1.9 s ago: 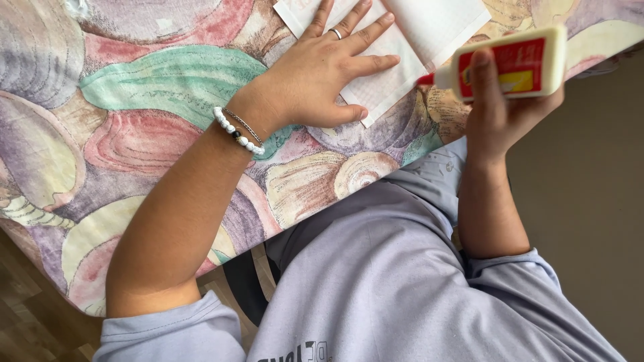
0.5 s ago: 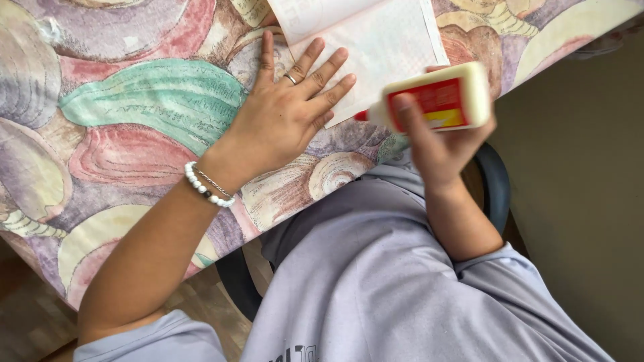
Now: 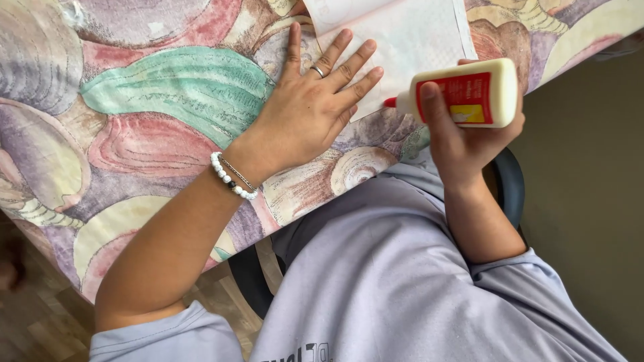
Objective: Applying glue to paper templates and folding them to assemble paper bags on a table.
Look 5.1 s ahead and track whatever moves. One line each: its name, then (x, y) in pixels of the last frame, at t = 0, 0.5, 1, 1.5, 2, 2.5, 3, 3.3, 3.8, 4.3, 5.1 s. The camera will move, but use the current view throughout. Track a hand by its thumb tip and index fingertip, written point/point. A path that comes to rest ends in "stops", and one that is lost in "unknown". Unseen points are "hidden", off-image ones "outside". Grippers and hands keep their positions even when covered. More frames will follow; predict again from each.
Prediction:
white glue bottle with red nozzle: (458, 97) (434, 102) (475, 85) (486, 84) (533, 69) (553, 60) (545, 66) (567, 53) (586, 17) (629, 29) (629, 29)
orange and white paper bag template: (392, 28) (392, 28) (392, 28) (392, 28) (392, 28) (392, 28) (392, 28) (392, 28) (390, 28) (391, 32) (353, 124)
left hand: (360, 107)/(384, 70) (358, 103)/(382, 71) (358, 102)/(383, 71) (358, 103)/(383, 71) (358, 103)/(385, 70) (356, 105)/(383, 69) (357, 107)/(384, 70) (354, 108)/(384, 71) (355, 104)/(377, 92) (356, 104)/(372, 91) (349, 99)/(355, 124)
right hand: (425, 85)/(456, 76) (412, 91)/(458, 82) (452, 71)/(504, 71) (465, 65)/(510, 67) (514, 53)/(574, 61) (530, 47)/(589, 52) (531, 53)/(589, 57) (553, 40)/(604, 52) outside (425, 15)/outside (400, 105)/(387, 112)

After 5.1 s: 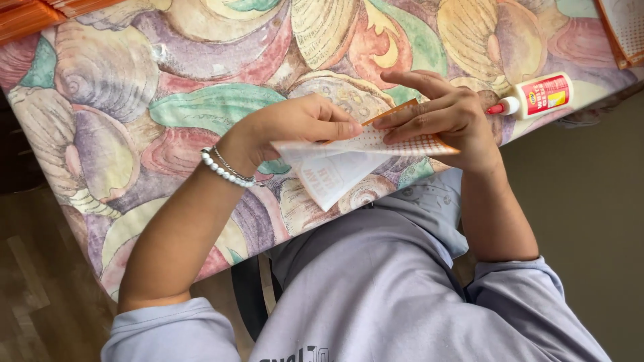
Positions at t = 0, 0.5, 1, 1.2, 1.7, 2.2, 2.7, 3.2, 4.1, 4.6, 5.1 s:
orange and white paper bag template: (362, 151) (403, 105) (406, 108) (408, 112) (393, 106) (385, 73) (415, 93) (415, 93) (396, 110) stops
left hand: (362, 130)/(364, 151) (358, 104)/(367, 98) (380, 120)/(375, 82) (386, 102)/(389, 88) (386, 110)/(388, 95) (319, 63)/(329, 41) (360, 75)/(359, 74) (355, 72)/(354, 71) (366, 148)/(360, 99) (363, 145)/(360, 97) (362, 143)/(360, 98)
right hand: (400, 136)/(390, 141) (538, 77)/(457, 18) (432, 97)/(500, 27) (425, 108)/(499, 34) (396, 121)/(403, 93) (411, 111)/(442, 37) (467, 97)/(525, 28) (484, 80)/(534, 27) (391, 96)/(370, 85) (443, 73)/(420, 73) (423, 92)/(399, 78)

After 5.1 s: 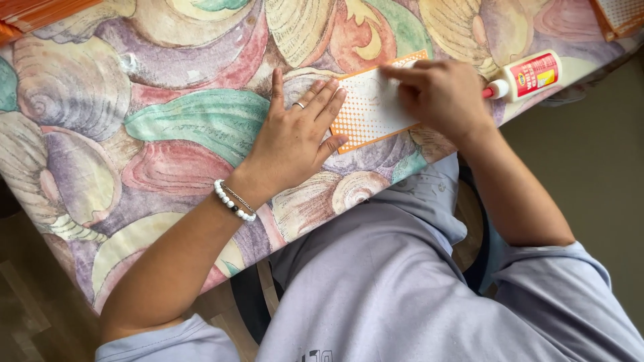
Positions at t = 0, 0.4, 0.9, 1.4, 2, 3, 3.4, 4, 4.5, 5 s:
orange and white paper bag template: (382, 101) (382, 101) (392, 114) (417, 95) (466, 28) outside outside outside outside outside
left hand: (352, 137)/(347, 90) (354, 138)/(351, 94) (353, 151)/(352, 105) (351, 99)/(341, 89) (410, 7)/(403, 5) (415, 45)/(411, 42) (397, 32)/(396, 28) (359, 63)/(364, 49) (350, 51)/(356, 32) (324, 16)/(327, 2)
right hand: (411, 78)/(386, 66) (424, 83)/(443, 78) (435, 87)/(446, 75) (467, 93)/(498, 58) (533, 20)/outside (485, 25)/outside outside outside outside outside

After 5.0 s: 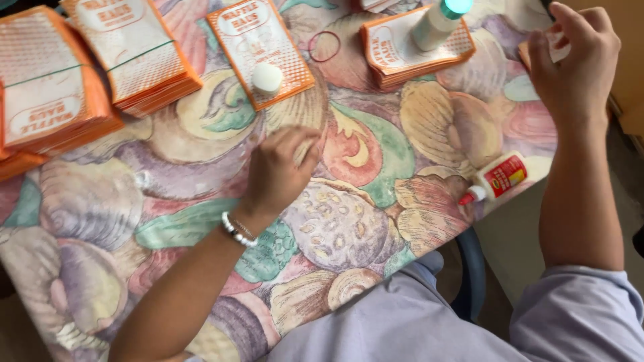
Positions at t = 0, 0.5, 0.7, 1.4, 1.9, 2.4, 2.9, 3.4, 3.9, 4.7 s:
orange and white paper bag template: (260, 50) (260, 50) (260, 50) (266, 49) (291, 89) (318, 106) (339, 109) (354, 113) (361, 107) (355, 149)
thin stack of orange and white bag templates: (261, 53) (261, 53) (261, 53) (266, 55) (284, 101) (310, 130) (313, 141) (311, 161) stops
small white-capped bottle: (267, 78) (259, 72) (292, 51) (305, 33) (301, 41) hidden hidden hidden hidden hidden
left hand: (316, 144)/(318, 134) (263, 113)/(251, 90) (265, 106)/(254, 99) (244, 55)/(239, 61) (262, 104)/(255, 101) (304, 131)/(270, 103) (334, 158)/(315, 114) (332, 157)/(314, 114) (339, 153)/(293, 98) (358, 209)/(354, 175)
right hand: (545, 35)/(544, 11) (260, 87)/(253, 62) (286, 56)/(283, 41) (297, 47)/(302, 30) (290, 99)/(282, 50) (349, 120)/(349, 85) (354, 151)/(374, 124) (386, 144)/(399, 115) (367, 148)/(366, 141) (438, 191)/(435, 149)

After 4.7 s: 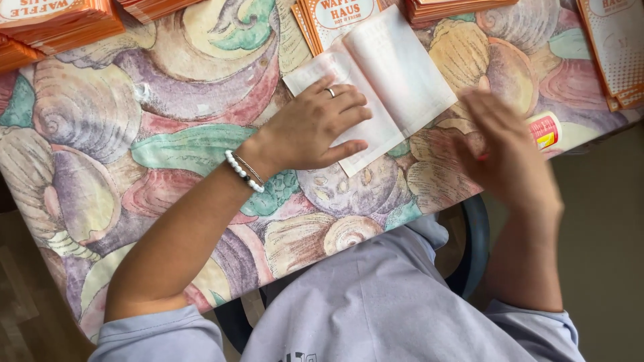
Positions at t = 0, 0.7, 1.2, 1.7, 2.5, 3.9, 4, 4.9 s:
white glue bottle with red nozzle: (538, 134) (543, 143) (515, 135) (481, 138) (420, 145) (431, 140) (408, 153) (491, 125)
left hand: (367, 153)/(368, 117) (369, 148)/(390, 117) (354, 156)/(391, 122) (352, 162)/(392, 123) (344, 162)/(389, 127) (346, 163)/(389, 124) stops
right hand: (456, 145)/(462, 95) (523, 137)/(558, 115) (497, 143)/(534, 127) unknown

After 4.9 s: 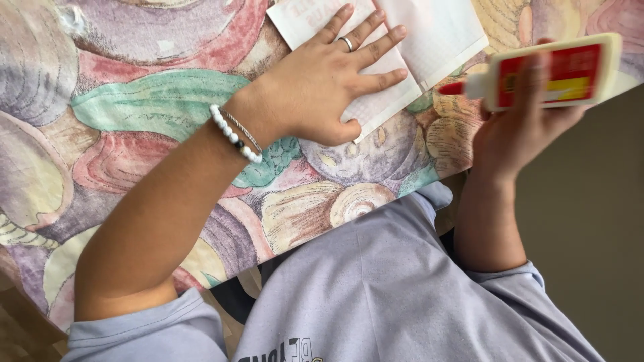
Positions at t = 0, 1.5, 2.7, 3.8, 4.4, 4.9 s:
white glue bottle with red nozzle: (543, 75) (450, 149) (514, 134) (533, 119) (597, 90) (584, 89)
orange and white paper bag template: (390, 35) (398, 57) (395, 64) stops
left hand: (360, 122)/(407, 72) (382, 141)/(407, 86) (378, 145)/(406, 91) (378, 146)/(407, 91) (377, 144)/(409, 91) (381, 136)/(402, 113)
right hand: (538, 59)/(556, 51) (420, 141)/(442, 124) (489, 115)/(524, 109) (523, 106)/(567, 106) (602, 77)/(587, 76) (569, 74)/(643, 62)

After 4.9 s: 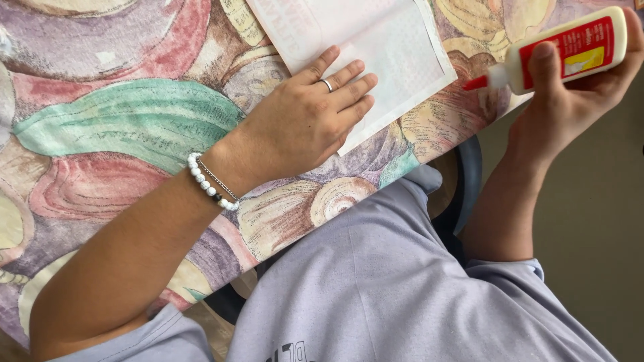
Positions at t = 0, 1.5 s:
white glue bottle with red nozzle: (560, 53) (559, 40)
left hand: (351, 126)/(372, 100) (355, 133)/(371, 114)
right hand: (543, 39)/(619, 18) (563, 15)/(609, 13)

